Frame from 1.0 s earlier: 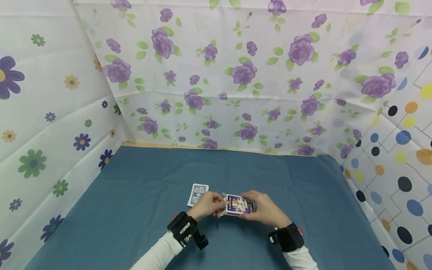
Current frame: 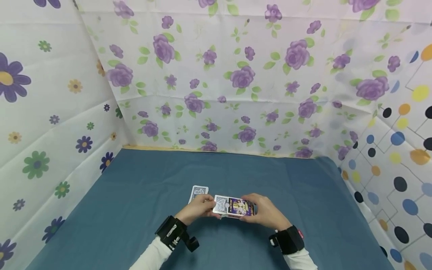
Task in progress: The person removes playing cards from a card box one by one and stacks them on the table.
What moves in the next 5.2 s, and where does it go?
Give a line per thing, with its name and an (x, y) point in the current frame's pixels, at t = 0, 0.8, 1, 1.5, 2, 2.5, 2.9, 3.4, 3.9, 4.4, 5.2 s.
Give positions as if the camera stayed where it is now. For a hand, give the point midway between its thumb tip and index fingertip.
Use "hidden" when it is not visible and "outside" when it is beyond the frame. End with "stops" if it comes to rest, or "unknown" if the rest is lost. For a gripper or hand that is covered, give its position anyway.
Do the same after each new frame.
blue-backed playing card: (222, 205) (213, 198) (209, 199) (198, 195) stops
left hand: (215, 203) (200, 193) (198, 189) (193, 180) (194, 181) (193, 182) (192, 182) (220, 200) (224, 207) (225, 211) (222, 207)

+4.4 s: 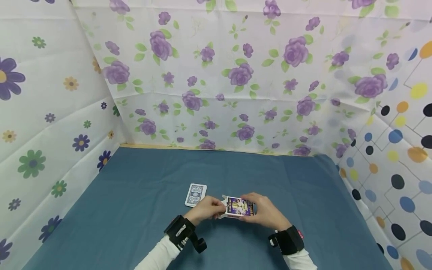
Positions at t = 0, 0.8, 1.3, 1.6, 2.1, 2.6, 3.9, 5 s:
blue-backed playing card: hidden (225, 202) (226, 201) (223, 199) (207, 197) (189, 196) (195, 194) (196, 192)
left hand: (223, 209) (221, 205) (221, 200) (218, 201) (194, 190) (183, 184) (189, 182) (223, 206)

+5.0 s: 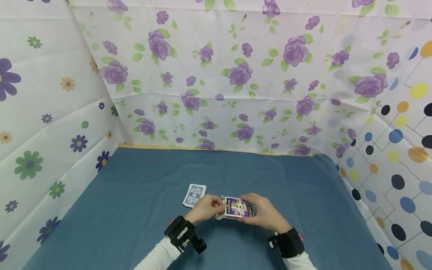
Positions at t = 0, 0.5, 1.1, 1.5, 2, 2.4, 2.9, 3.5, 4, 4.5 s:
blue-backed playing card: hidden hidden (221, 205) (220, 203) (218, 201) (210, 199) (199, 196) (193, 194) stops
left hand: (222, 207) (222, 209) (217, 205) (210, 201) (206, 200) (196, 193) (189, 186) (188, 182) stops

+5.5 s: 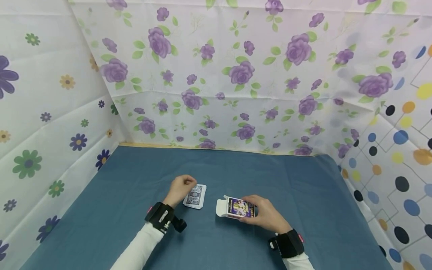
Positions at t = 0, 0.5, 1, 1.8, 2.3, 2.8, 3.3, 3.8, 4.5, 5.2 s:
blue-backed playing card: hidden hidden hidden (223, 209) (220, 208) (216, 207) (212, 202) (205, 200) (192, 193) (194, 195)
left hand: (195, 181) (222, 206) (224, 209) (220, 210) (218, 206) (208, 204) (201, 199) (194, 190) (186, 181) (189, 182)

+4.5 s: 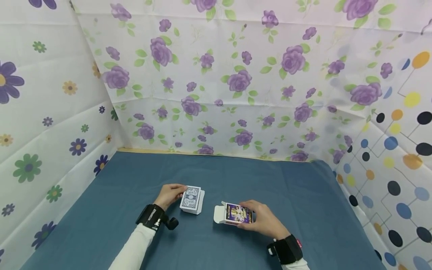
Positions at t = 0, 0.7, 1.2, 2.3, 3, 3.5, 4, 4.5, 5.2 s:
blue-backed playing card: hidden hidden hidden hidden (217, 213) (216, 211) (214, 208) (213, 206) (211, 204)
left hand: (185, 185) (187, 186) (187, 187) (219, 211) (217, 214) (214, 210) (207, 205) (206, 204) (200, 199)

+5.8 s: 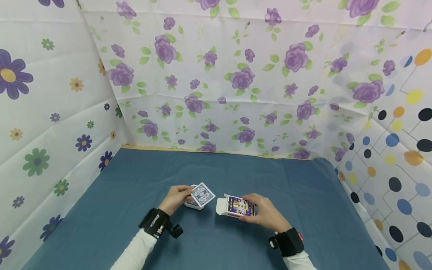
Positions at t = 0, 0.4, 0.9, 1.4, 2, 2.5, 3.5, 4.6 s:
blue-backed playing card: hidden hidden hidden hidden hidden hidden (223, 206) (216, 194)
left hand: (191, 188) (187, 183) (191, 180) (193, 181) (192, 180) (217, 197) (221, 207) (203, 191)

